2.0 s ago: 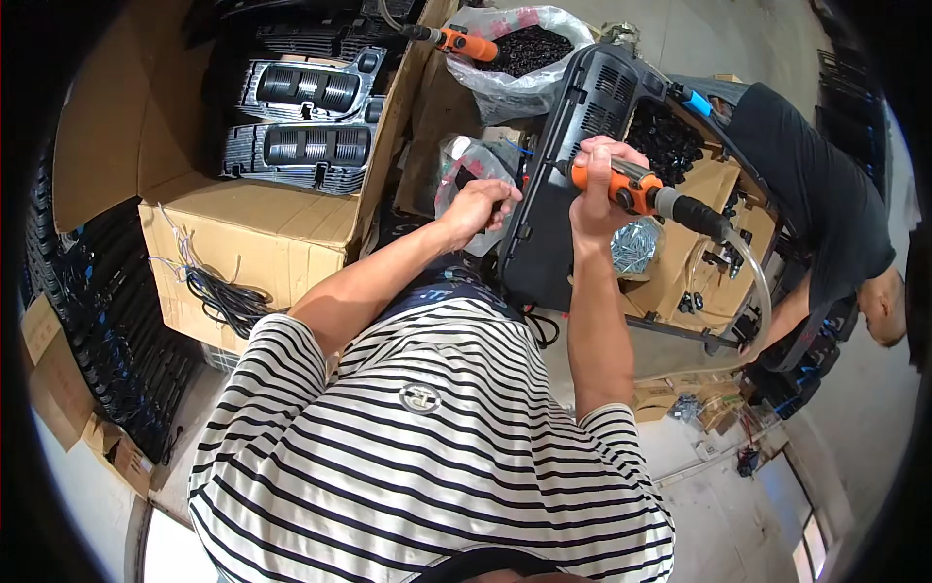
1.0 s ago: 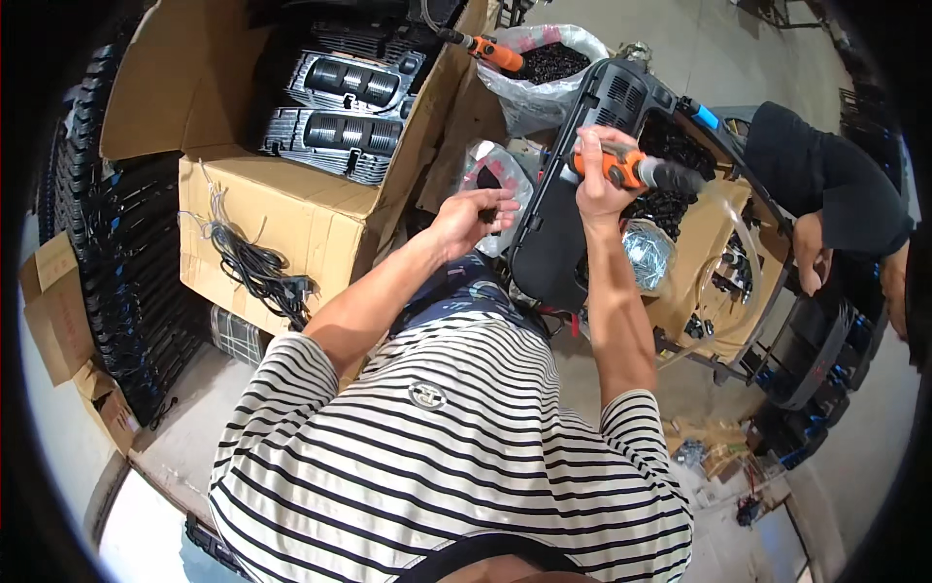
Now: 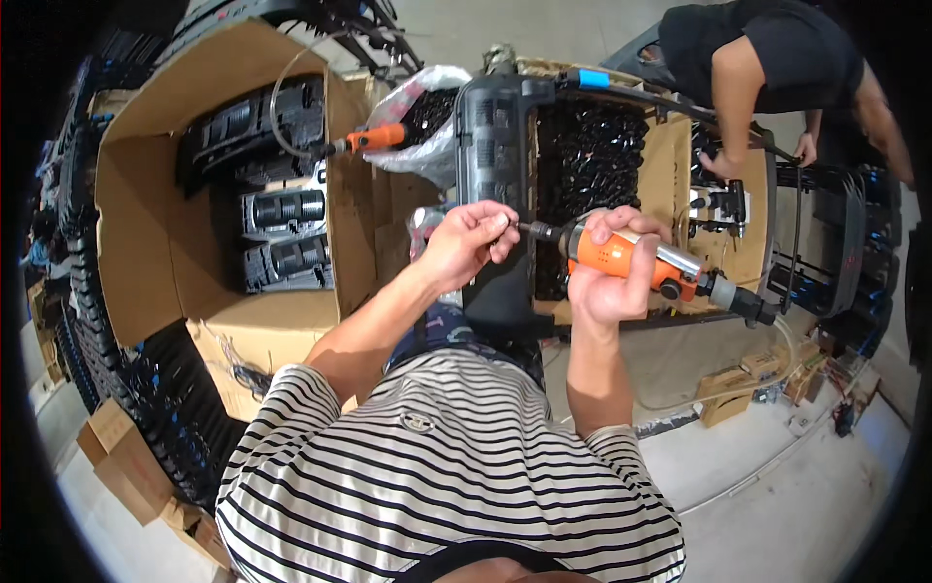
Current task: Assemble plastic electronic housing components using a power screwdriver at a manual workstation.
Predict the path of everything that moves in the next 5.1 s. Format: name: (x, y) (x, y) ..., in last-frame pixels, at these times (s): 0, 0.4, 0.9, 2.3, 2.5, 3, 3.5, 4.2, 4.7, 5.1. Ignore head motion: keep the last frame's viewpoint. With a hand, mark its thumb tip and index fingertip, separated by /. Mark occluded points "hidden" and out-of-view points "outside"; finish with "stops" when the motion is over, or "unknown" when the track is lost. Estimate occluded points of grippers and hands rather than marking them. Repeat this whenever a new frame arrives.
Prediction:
orange pneumatic screwdriver: (641, 261) (652, 177) (645, 71) (601, 52) (621, 97) (618, 105) (597, 62) (540, 37) (538, 34) (550, 100)
left hand: (501, 217)/(514, 219) (516, 149)/(527, 150) (469, 93)/(468, 92) (450, 140)/(461, 142) (473, 139)/(483, 137) (497, 135)/(507, 132) (475, 112)/(489, 113) (427, 163)/(442, 161) (442, 161)/(457, 167) (459, 126)/(473, 129)
right hand: (657, 243)/(636, 225) (676, 160)/(653, 147) (628, 44)/(627, 46) (573, 32)/(578, 36) (611, 68)/(604, 69) (631, 81)/(604, 78) (581, 31)/(579, 35) (505, 24)/(520, 24) (507, 25)/(519, 24) (546, 77)/(525, 74)

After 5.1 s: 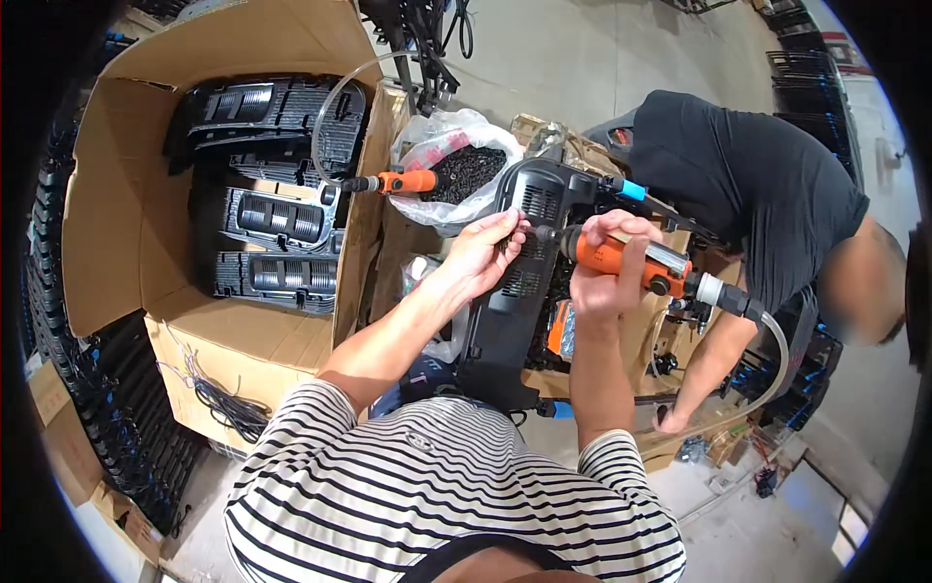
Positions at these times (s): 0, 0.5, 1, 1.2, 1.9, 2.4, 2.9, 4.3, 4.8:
orange pneumatic screwdriver: (641, 264) (629, 256) (627, 262) (628, 254) (574, 202) (577, 212) (613, 436) (576, 444) (580, 463)
left hand: (509, 210)/(520, 216) (504, 214)/(515, 213) (510, 218)/(517, 217) (508, 216)/(518, 217) (438, 254)/(458, 257) (446, 275)/(464, 276) (517, 348)/(527, 351) (444, 419)/(447, 408) (463, 424)/(471, 426)
right hand: (646, 242)/(626, 227) (639, 234)/(619, 222) (636, 241)/(618, 229) (638, 233)/(620, 225) (538, 176)/(548, 174) (547, 184)/(553, 178) (631, 432)/(618, 408) (559, 428)/(568, 426) (565, 447)/(574, 440)

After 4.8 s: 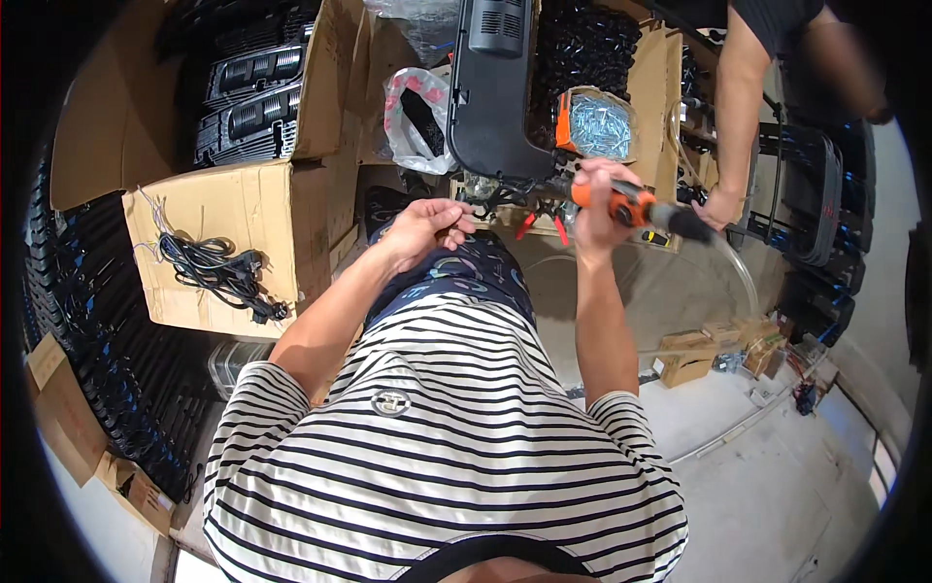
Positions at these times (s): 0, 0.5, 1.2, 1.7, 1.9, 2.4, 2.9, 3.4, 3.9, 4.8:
orange pneumatic screwdriver: (626, 203) (637, 274) (635, 271) (638, 267) (637, 264) (587, 194) (563, 179) (572, 197) (597, 196) (524, 109)
left hand: (459, 207)/(471, 214) (504, 207)/(503, 223) (508, 229)/(492, 235) (501, 213)/(500, 221) (502, 209)/(501, 218) (437, 197)/(443, 207) (430, 208)/(443, 204) (445, 194)/(456, 192) (468, 177)/(482, 182) (424, 157)/(440, 164)
right hand: (598, 171)/(609, 166) (650, 267)/(628, 238) (650, 256)/(623, 230) (653, 255)/(635, 228) (660, 253)/(633, 227) (564, 166)/(571, 159) (523, 157)/(535, 151) (535, 169)/(543, 161) (605, 173)/(583, 154) (492, 91)/(497, 82)

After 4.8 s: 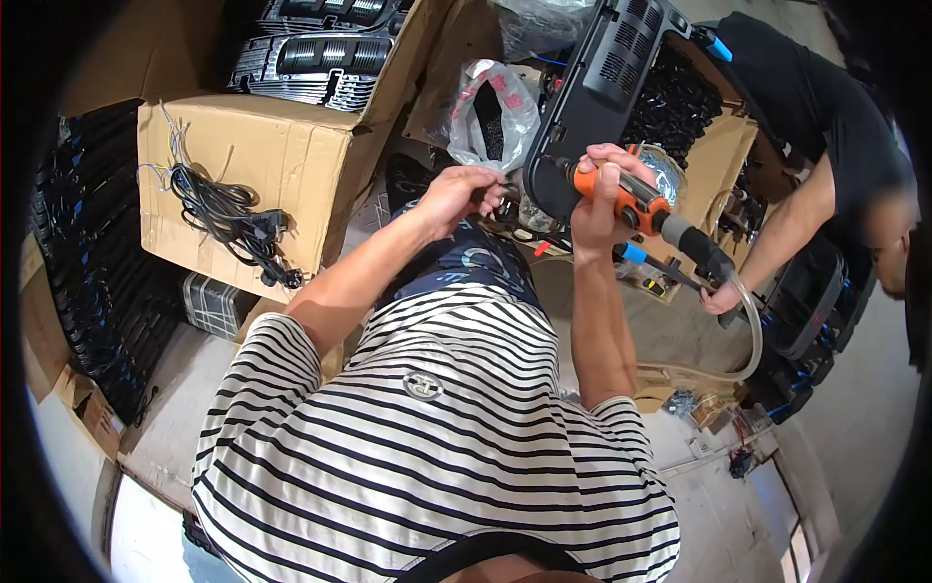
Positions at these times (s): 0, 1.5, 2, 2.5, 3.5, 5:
orange pneumatic screwdriver: (632, 200) (617, 194) (678, 257) (674, 256) (641, 379) (683, 322)
left hand: (494, 173)/(506, 184) (484, 142)/(490, 146) (491, 113)/(494, 107) outside (646, 168)/(641, 168) (690, 146)/(696, 140)
right hand: (610, 167)/(617, 159) (584, 159)/(598, 150) (665, 230)/(673, 221) (665, 221)/(673, 222) (645, 356)/(650, 360) (669, 304)/(679, 307)

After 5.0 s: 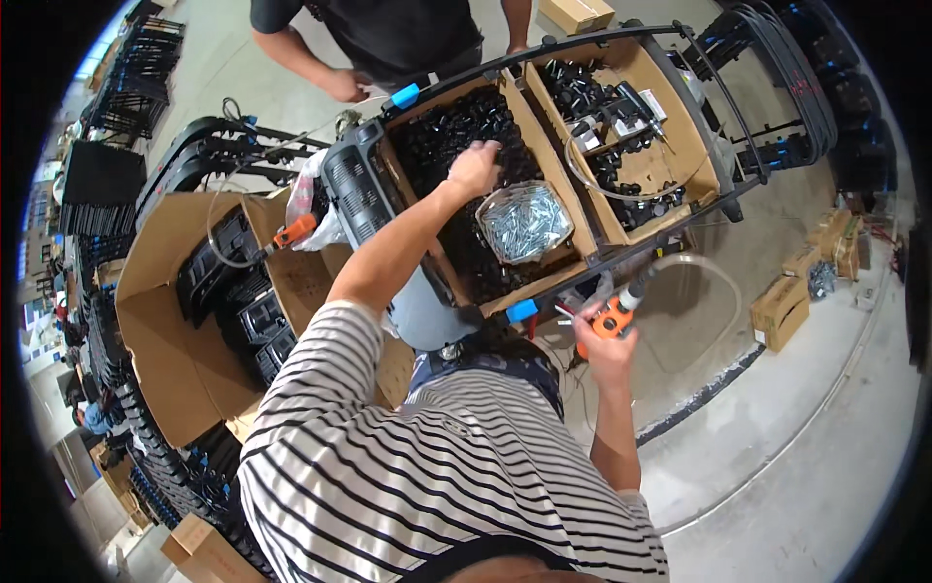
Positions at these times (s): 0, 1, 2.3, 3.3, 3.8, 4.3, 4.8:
orange pneumatic screwdriver: (609, 321) (509, 307) (512, 334) (461, 342) (445, 317) (497, 332) (503, 332)
long silver screw: (565, 312) (450, 300) hidden (410, 315) (407, 313) hidden hidden
left hand: (500, 167)/(501, 154) (414, 281)/(431, 264) (352, 200)/(342, 189) (393, 294)/(403, 293) (391, 300)/(400, 292) (395, 293)/(388, 290) (397, 322)/(386, 301)
right hand: (574, 323)/(587, 315) (465, 298)/(483, 291) (478, 321)/(498, 316) (423, 320)/(435, 317) (412, 316)/(429, 307) (466, 315)/(484, 314) (480, 310)/(493, 311)

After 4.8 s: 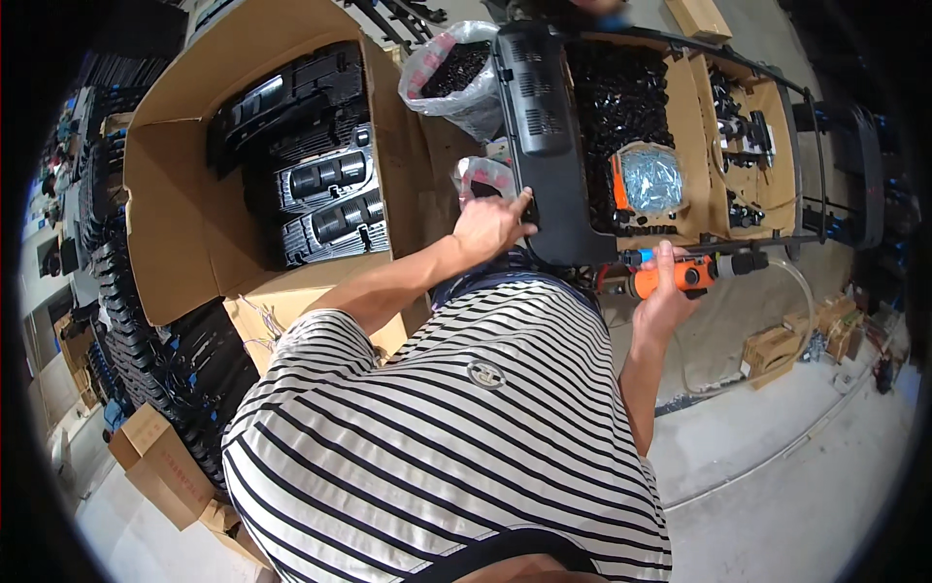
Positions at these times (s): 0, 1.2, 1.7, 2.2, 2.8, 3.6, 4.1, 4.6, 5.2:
orange pneumatic screwdriver: (680, 274) (699, 340) (675, 330) (671, 340) (662, 310) (590, 208) (581, 197) (563, 188) (607, 252)
left hand: (529, 228)/(522, 201) (465, 94)/(472, 92) (541, 216)/(551, 217) (551, 230)/(561, 230) (543, 229)/(557, 230) (524, 241)/(533, 250) (512, 235)/(521, 248) (503, 227)/(513, 232) (519, 214)/(531, 223)
right hand: (666, 246)/(674, 251) (703, 308)/(709, 304) (689, 310)/(678, 282) (683, 325)/(680, 293) (683, 296)/(670, 270) (564, 181)/(571, 177) (552, 172)/(557, 170) (529, 170)/(537, 166) (601, 231)/(586, 219)

